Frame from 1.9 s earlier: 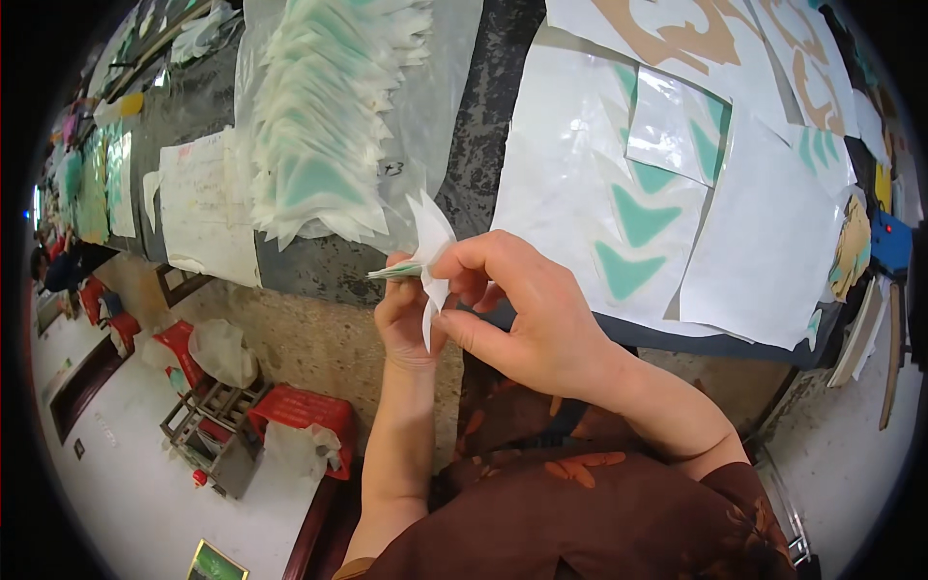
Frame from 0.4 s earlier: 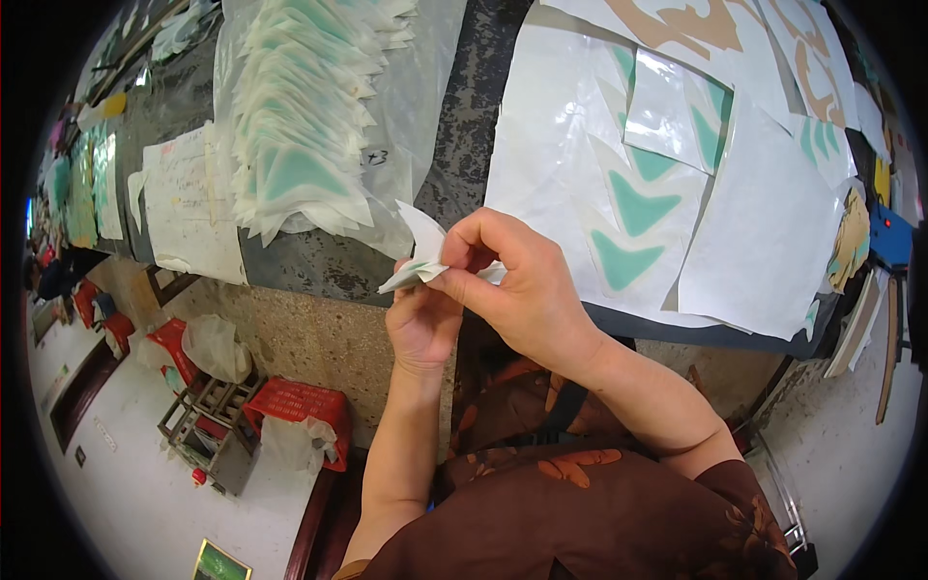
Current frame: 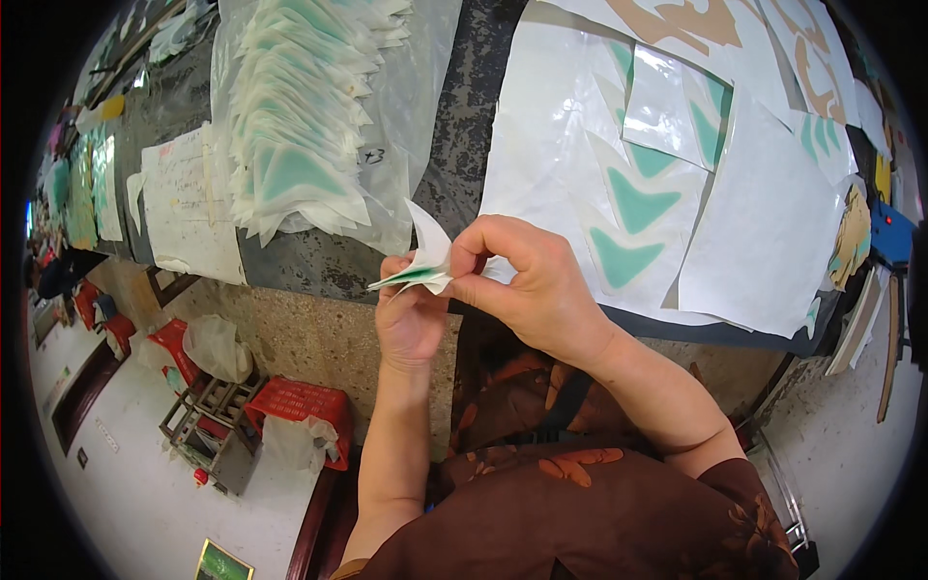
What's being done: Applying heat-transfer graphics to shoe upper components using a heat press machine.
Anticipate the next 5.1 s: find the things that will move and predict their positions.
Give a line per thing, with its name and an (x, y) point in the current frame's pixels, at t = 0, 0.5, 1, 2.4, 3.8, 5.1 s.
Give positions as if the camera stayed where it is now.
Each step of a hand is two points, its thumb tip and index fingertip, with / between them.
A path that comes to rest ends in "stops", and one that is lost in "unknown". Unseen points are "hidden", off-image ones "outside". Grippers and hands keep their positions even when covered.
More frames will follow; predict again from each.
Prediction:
bunch of white and green V-shaped mesh pieces: (420, 270) (420, 268) (410, 273) (289, 152) hidden hidden
large white release paper sheet: (760, 229) (760, 229) (760, 229) (760, 229) (779, 343) (838, 390)
left hand: (416, 287)/(402, 268) (395, 285)/(382, 271) (384, 284)/(378, 256) (289, 150)/(270, 119) (669, 384)/(675, 336) (831, 409)/(840, 393)
right hand: (455, 284)/(468, 271) (480, 285)/(500, 273) (492, 242)/(496, 233) (634, 261)/(631, 252) (807, 393)/(807, 378) (829, 423)/(830, 416)

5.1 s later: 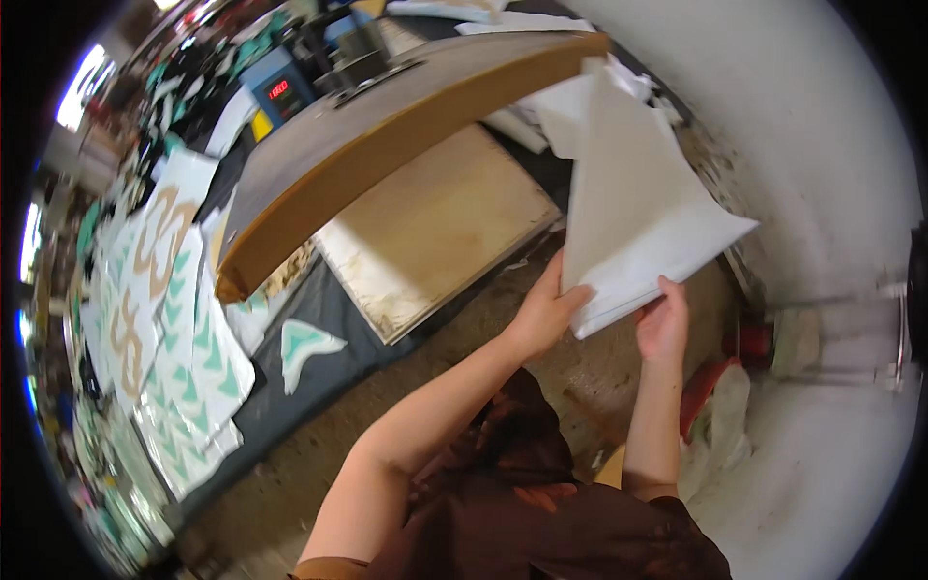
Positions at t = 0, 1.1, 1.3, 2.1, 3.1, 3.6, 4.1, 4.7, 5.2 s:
large white release paper sheet: (638, 210) (505, 150) stops
tan shoe upper with teal patches: hidden hidden (232, 258) (234, 248) (223, 286) (213, 298) (218, 327) (289, 317) (405, 228)
left hand: (588, 286)/(576, 241) (245, 346)/(247, 339) (237, 289)/(231, 282) (237, 268)/(230, 264) (197, 289)/(200, 290) (200, 307)/(207, 302) (201, 324)/(215, 299) (263, 307)/(280, 269) (392, 215)/(400, 191)
right hand: (666, 277)/(665, 259) (636, 214)/(635, 218) (529, 368)/(527, 362) (252, 237)/(244, 225) (234, 268)/(236, 264) (216, 271)/(220, 273) (292, 287)/(255, 324) (360, 295)/(324, 298) (488, 250)/(481, 234)

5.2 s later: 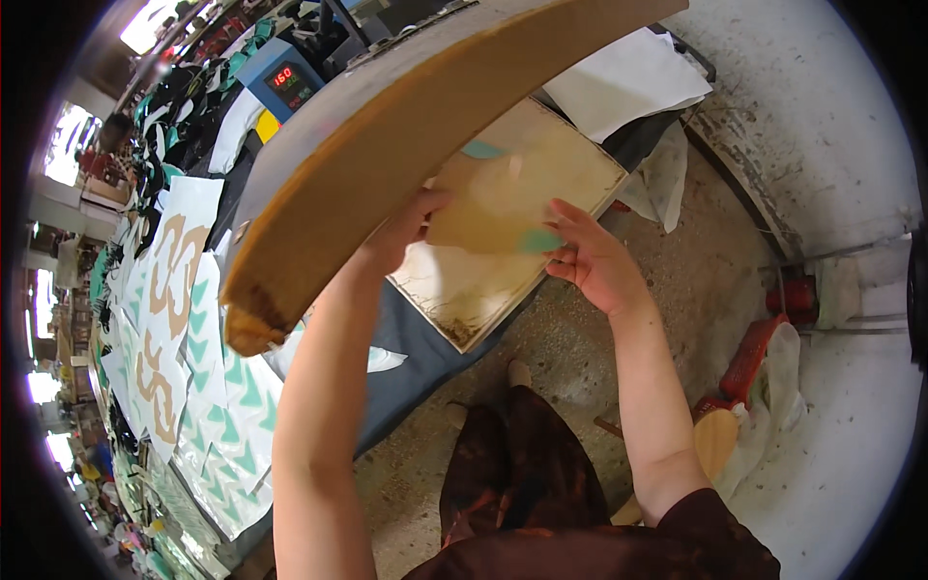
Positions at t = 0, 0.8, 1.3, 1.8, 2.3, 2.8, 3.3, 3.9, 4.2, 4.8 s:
tan shoe upper with teal patches: (464, 210) (408, 242) hidden hidden hidden hidden hidden hidden (380, 181) (380, 181)
left hand: (446, 196)/(448, 170) (365, 206)/(359, 196) (366, 178)/(347, 164) (378, 205)/(362, 189) (396, 191)/(378, 184) (394, 192)/(374, 183) (394, 192)/(375, 182) (262, 262)/(258, 256) (252, 342)/(250, 337) (255, 284)/(245, 275)
right hand: (569, 224)/(552, 207) (451, 147)/(446, 136) (449, 153)/(443, 146) (468, 160)/(465, 153) (474, 174)/(470, 167) (480, 173)/(475, 168) (475, 177)/(469, 171) (425, 174)/(422, 160) (318, 261)/(311, 255) (277, 301)/(275, 289)

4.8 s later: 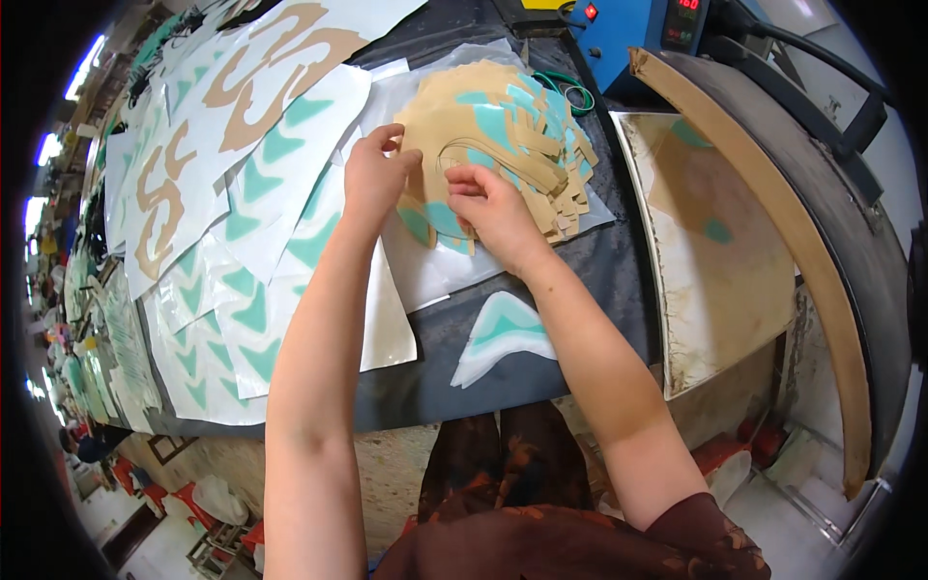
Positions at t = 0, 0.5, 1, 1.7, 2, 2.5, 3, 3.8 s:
tan shoe upper with teal patches: (423, 148) (433, 136) (423, 148) (429, 161) (423, 161) (484, 175) (487, 171) (462, 299)
left hand: (416, 152)/(395, 128) (410, 155)/(397, 147) (405, 124)/(411, 131) (409, 133)/(417, 146) (423, 131)/(440, 141) (413, 142)/(404, 150) (396, 182)/(392, 183) (453, 273)/(463, 220)
right hand: (449, 200)/(446, 178) (476, 157)/(480, 129) (499, 130)/(495, 109) (466, 146)/(467, 116) (419, 173)/(440, 136) (518, 143)/(513, 136) (524, 140)/(515, 130) (489, 394)/(487, 370)

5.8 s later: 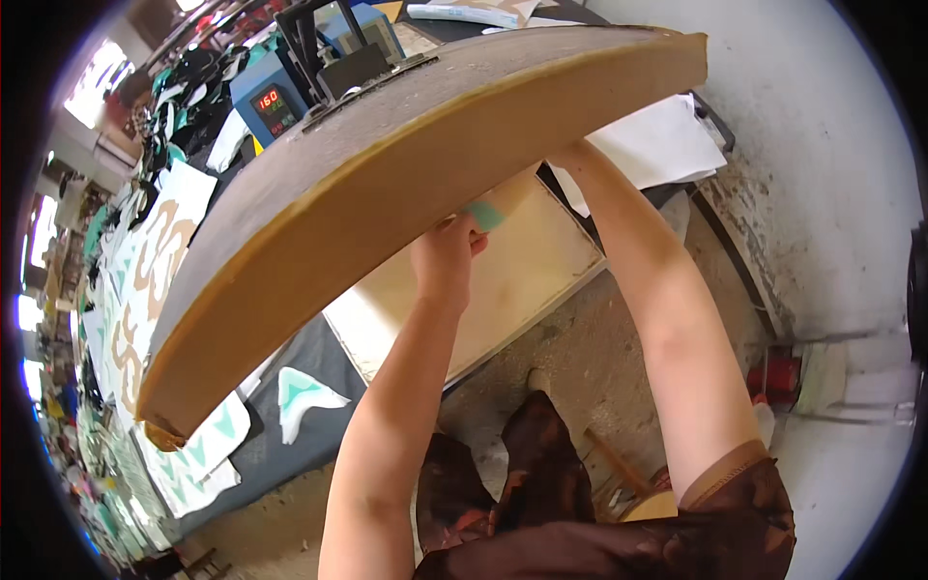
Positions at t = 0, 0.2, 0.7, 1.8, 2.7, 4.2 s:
tan shoe upper with teal patches: (502, 197) (503, 190) hidden hidden hidden (455, 179)
left hand: (474, 214)/(451, 203) (485, 190)/(460, 183) (446, 171)/(443, 170) (467, 199)/(456, 189) (421, 214)/(404, 204) (234, 326)/(240, 333)
right hand: (487, 124)/(484, 101) (477, 117)/(470, 95) (443, 121)/(433, 96) (456, 121)/(451, 96) (480, 121)/(476, 99) (254, 354)/(269, 340)

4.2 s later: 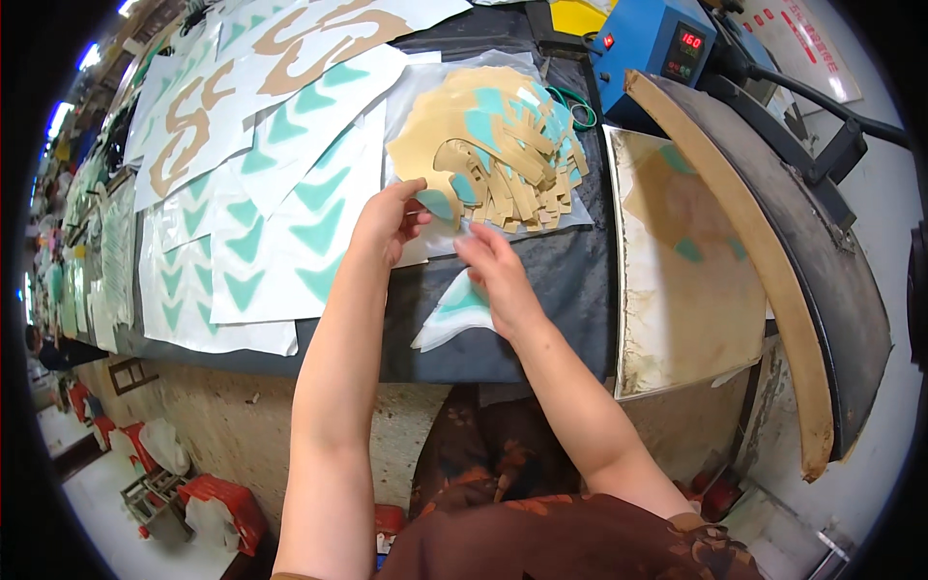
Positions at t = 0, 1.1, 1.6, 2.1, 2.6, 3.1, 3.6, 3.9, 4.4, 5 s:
tan shoe upper with teal patches: (416, 159) (466, 300) (701, 378) (648, 335) (648, 341) stops
left hand: (422, 181)/(423, 194) (432, 259)/(458, 214) (653, 249)/(659, 230) (613, 318)/(623, 289) (610, 313)/(624, 286) (621, 335)/(636, 287) (624, 340)/(626, 304) (443, 193)/(415, 173) (423, 171)/(399, 159) (431, 172)/(405, 162)
right hand: (462, 242)/(465, 229) (527, 341)/(492, 294) (717, 404)/(698, 362) (676, 363)/(670, 344) (676, 354)/(682, 337) (699, 354)/(704, 340) (672, 384)/(673, 374) (572, 410)/(566, 400) (480, 316)/(475, 301) (443, 126)/(447, 109)

